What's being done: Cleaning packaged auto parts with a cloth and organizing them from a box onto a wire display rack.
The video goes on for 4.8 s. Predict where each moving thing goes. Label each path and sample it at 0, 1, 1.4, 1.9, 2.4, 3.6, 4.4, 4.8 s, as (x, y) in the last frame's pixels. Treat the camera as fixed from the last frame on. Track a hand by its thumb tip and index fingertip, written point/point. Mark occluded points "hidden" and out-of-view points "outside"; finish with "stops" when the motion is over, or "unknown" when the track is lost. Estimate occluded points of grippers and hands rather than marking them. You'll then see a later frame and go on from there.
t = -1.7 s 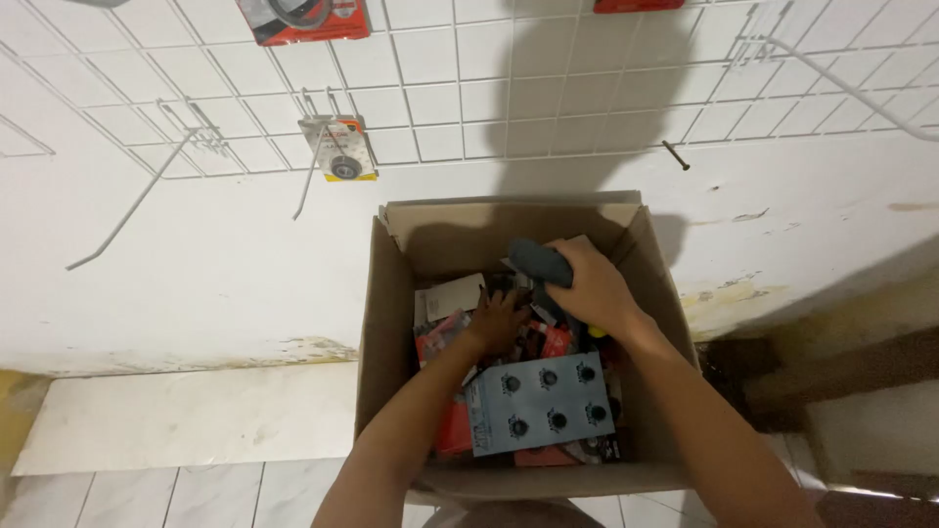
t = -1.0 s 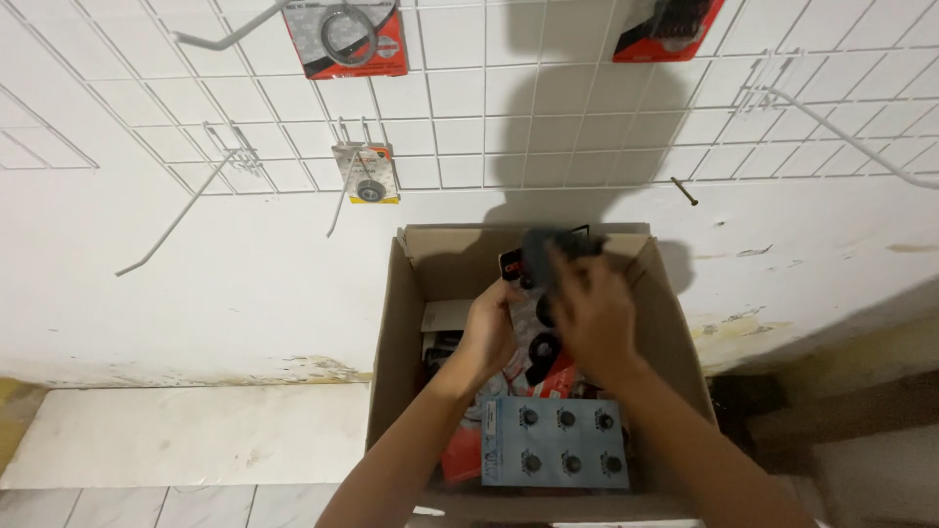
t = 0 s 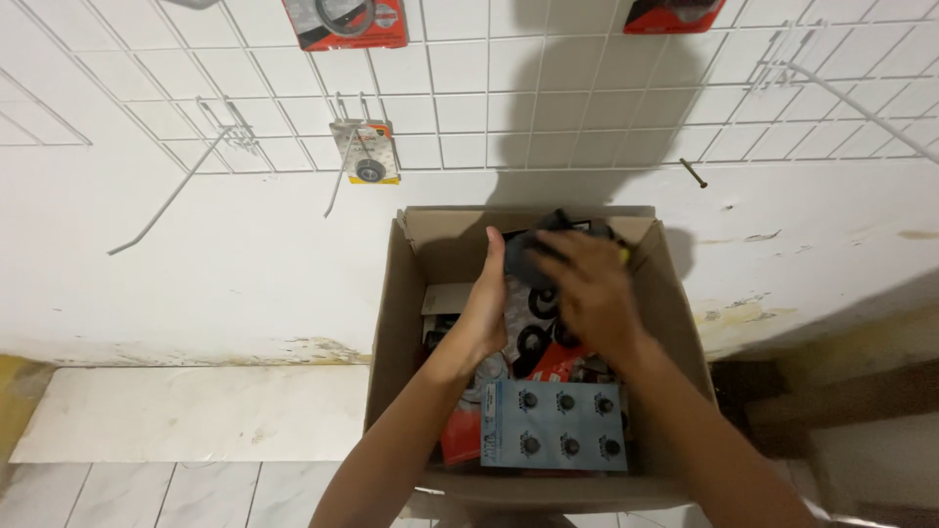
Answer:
dark grey and yellow cloth: (552, 252) (560, 269) (563, 272) (597, 245) (552, 281) (556, 271) stops
left hand: (500, 210)/(506, 234) (481, 226)/(528, 228) (495, 231)/(541, 226) (499, 232)/(559, 231) (493, 198)/(530, 229) (513, 216)/(519, 244) (500, 230)/(532, 255) (502, 221)/(526, 245)
right hand: (569, 267)/(533, 255) (545, 291)/(518, 282) (558, 305)/(533, 293) (594, 259)/(571, 251) (539, 314)/(502, 308) (543, 299)/(520, 300) (540, 305)/(502, 303) (536, 295)/(509, 296)

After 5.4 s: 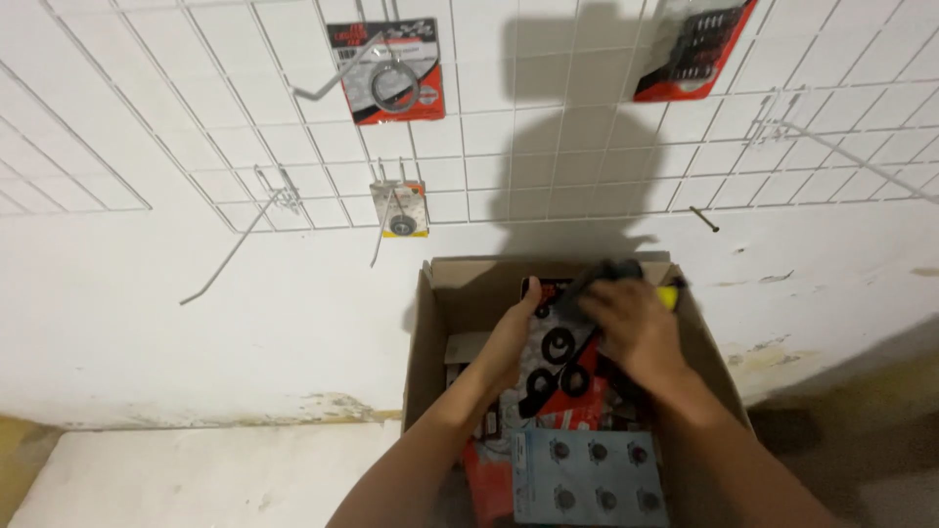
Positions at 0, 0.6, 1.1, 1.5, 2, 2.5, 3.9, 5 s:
dark grey and yellow cloth: (613, 287) (580, 306) (577, 311) (599, 296) (580, 322) (587, 324) (610, 314) (583, 334)
blister card of black oil seals: (559, 348) (557, 346) (551, 353) (556, 356) (547, 317) (553, 316) (561, 284) (550, 275)
left hand: (528, 272)/(549, 299) (540, 269)/(547, 295) (511, 274)/(518, 299) (514, 279)/(516, 298) (548, 275)/(525, 293) (555, 262)/(529, 286) (526, 275)/(544, 280) (519, 267)/(540, 267)
right hand: (610, 315)/(583, 301) (565, 352)/(543, 343) (589, 327)/(562, 303) (610, 309)/(581, 292) (600, 318)/(580, 292) (604, 315)/(592, 288) (598, 295)/(600, 275) (572, 344)/(549, 338)

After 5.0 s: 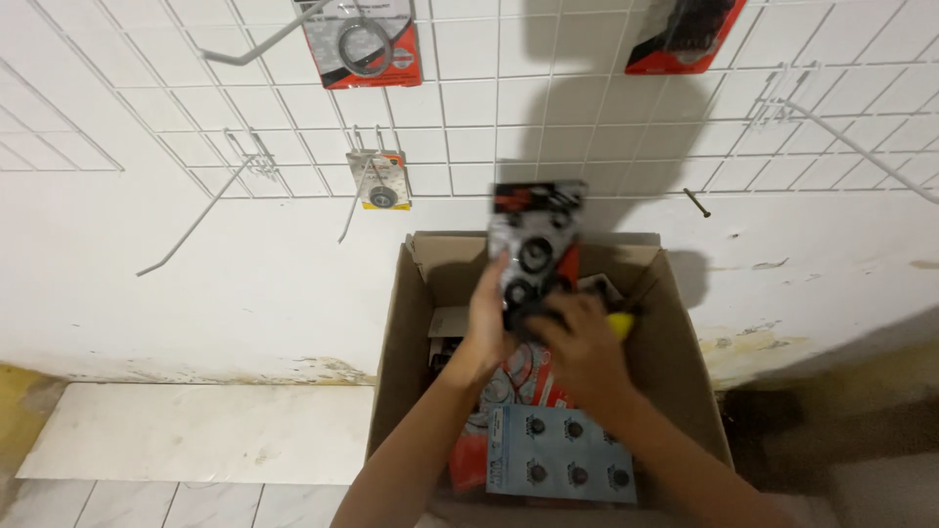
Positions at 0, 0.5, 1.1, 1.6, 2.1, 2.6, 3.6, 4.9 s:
dark grey and yellow cloth: (565, 318) (556, 317) (543, 326) (564, 299) (573, 283) (582, 296) (623, 255) (581, 292)
blister card of black oil seals: (534, 257) (527, 258) (530, 259) (552, 270) (563, 272) (571, 277) (576, 310) (569, 320)
left hand: (502, 247)/(526, 247) (483, 247)/(529, 251) (489, 245)/(522, 245) (509, 261)/(558, 270) (526, 254)/(565, 258) (527, 241)/(559, 266) (569, 342)/(557, 273) (562, 340)/(568, 306)
right hand: (554, 328)/(531, 320) (574, 317)/(546, 309) (551, 330)/(516, 322) (577, 303)/(549, 288) (591, 293)/(561, 278) (565, 304)/(540, 302) (637, 266)/(612, 250) (569, 296)/(531, 295)

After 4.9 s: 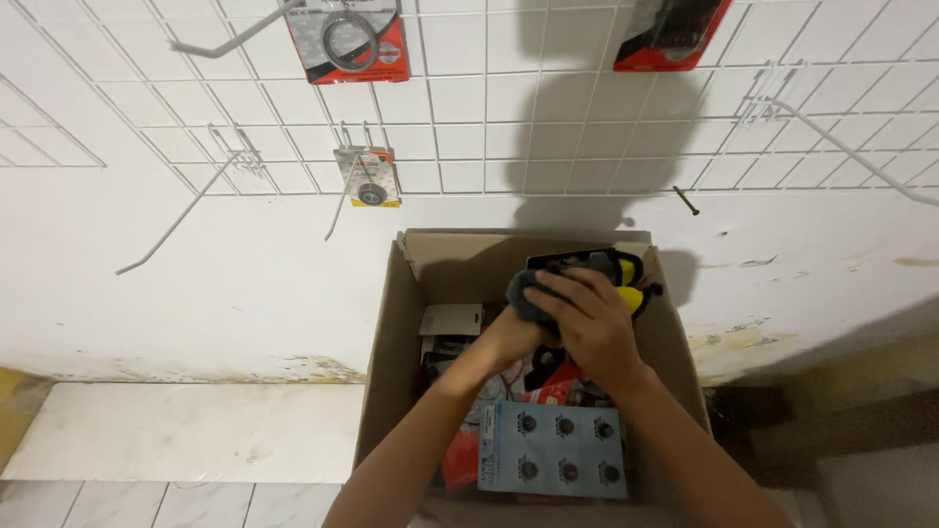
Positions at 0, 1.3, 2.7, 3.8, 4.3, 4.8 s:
dark grey and yellow cloth: (572, 287) (587, 263) (597, 279) (550, 329) (551, 328) (574, 324)
blister card of black oil seals: (560, 315) (549, 315) (525, 288) (490, 269) (520, 280) (499, 273)
left hand: (554, 335)/(560, 302) (516, 251)/(520, 254) (501, 253)/(506, 269) (451, 239)/(471, 250) (501, 246)/(500, 260) (485, 227)/(495, 243)
right hand: (560, 291)/(522, 291) (613, 266)/(579, 254) (582, 278)/(550, 274) (533, 338)/(514, 328) (551, 316)/(545, 289) (590, 288)/(600, 270)

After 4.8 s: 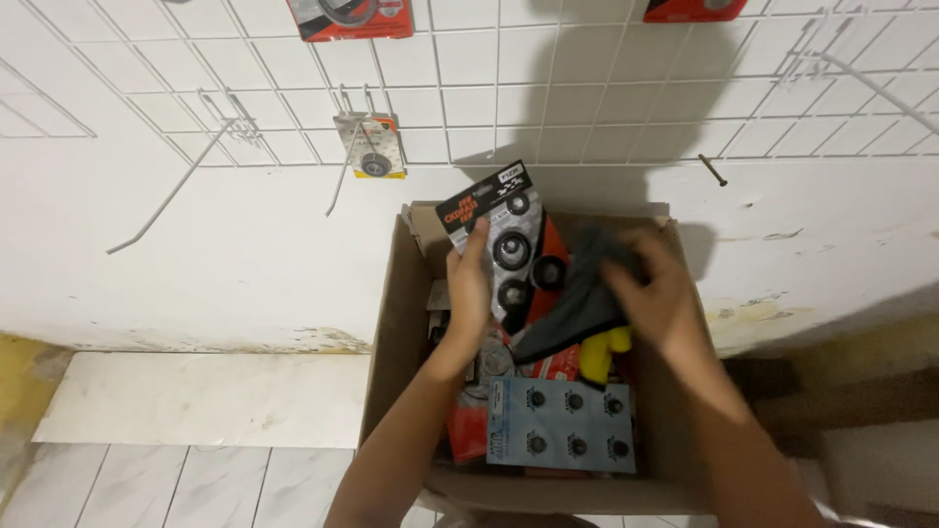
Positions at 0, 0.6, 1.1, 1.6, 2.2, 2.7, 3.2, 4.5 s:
dark grey and yellow cloth: (584, 301) (536, 263) (540, 255) (556, 249) (554, 260) (527, 291) (536, 280) (545, 268)
blister card of black oil seals: (508, 248) (542, 252) (544, 260) (562, 261) (554, 272) (518, 253) (523, 256) (514, 253)
left hand: (494, 199)/(504, 216) (484, 208)/(529, 226) (498, 209)/(525, 223) (534, 216)/(536, 213) (519, 231)/(543, 230) (473, 195)/(490, 200) (475, 209)/(524, 221) (452, 199)/(493, 208)
right hand: (603, 264)/(613, 246) (519, 303)/(520, 251) (535, 274)/(540, 220) (558, 252)/(566, 199) (553, 285)/(552, 236) (524, 311)/(505, 274) (538, 309)/(506, 269) (549, 284)/(514, 262)

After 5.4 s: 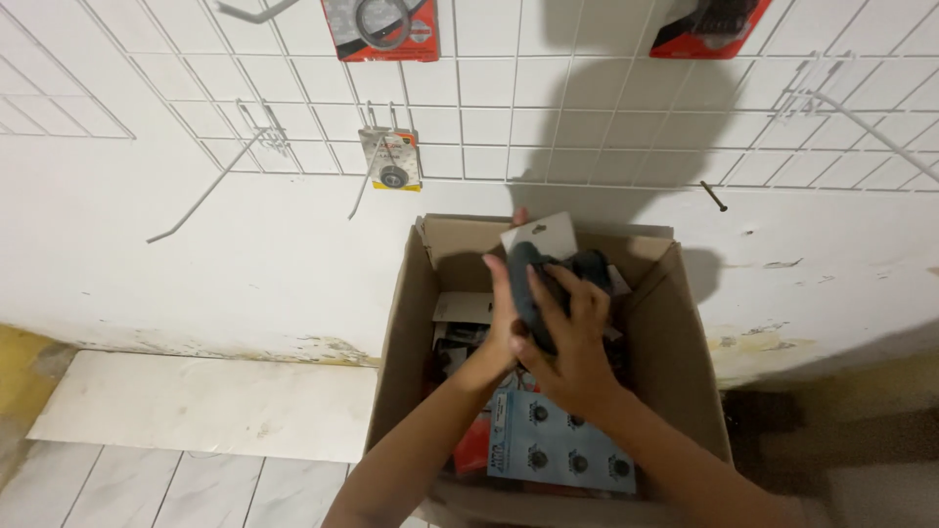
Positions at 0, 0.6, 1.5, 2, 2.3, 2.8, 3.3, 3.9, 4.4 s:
dark grey and yellow cloth: (546, 289) (590, 252) (563, 269) (562, 271) (568, 274) (547, 294) (552, 288) (575, 234) (552, 242)
blister card of black oil seals: (546, 282) (556, 300) (558, 282) (558, 289) (553, 283) (529, 275) (532, 276) (548, 285) (530, 276)
left hand: (481, 254)/(510, 210) (497, 230)/(568, 221) (519, 232)/(528, 239) (507, 252)/(542, 233) (496, 222)/(558, 236) (485, 214)/(555, 223) (483, 207)/(549, 221) (495, 214)/(563, 224) (464, 210)/(543, 225)
right hand: (509, 339)/(526, 272) (567, 269)/(577, 222) (545, 295)/(554, 247) (540, 298)/(541, 250) (538, 319)/(527, 281) (533, 335)/(506, 305) (539, 333)/(510, 310) (553, 262)/(536, 226) (537, 275)/(528, 237)

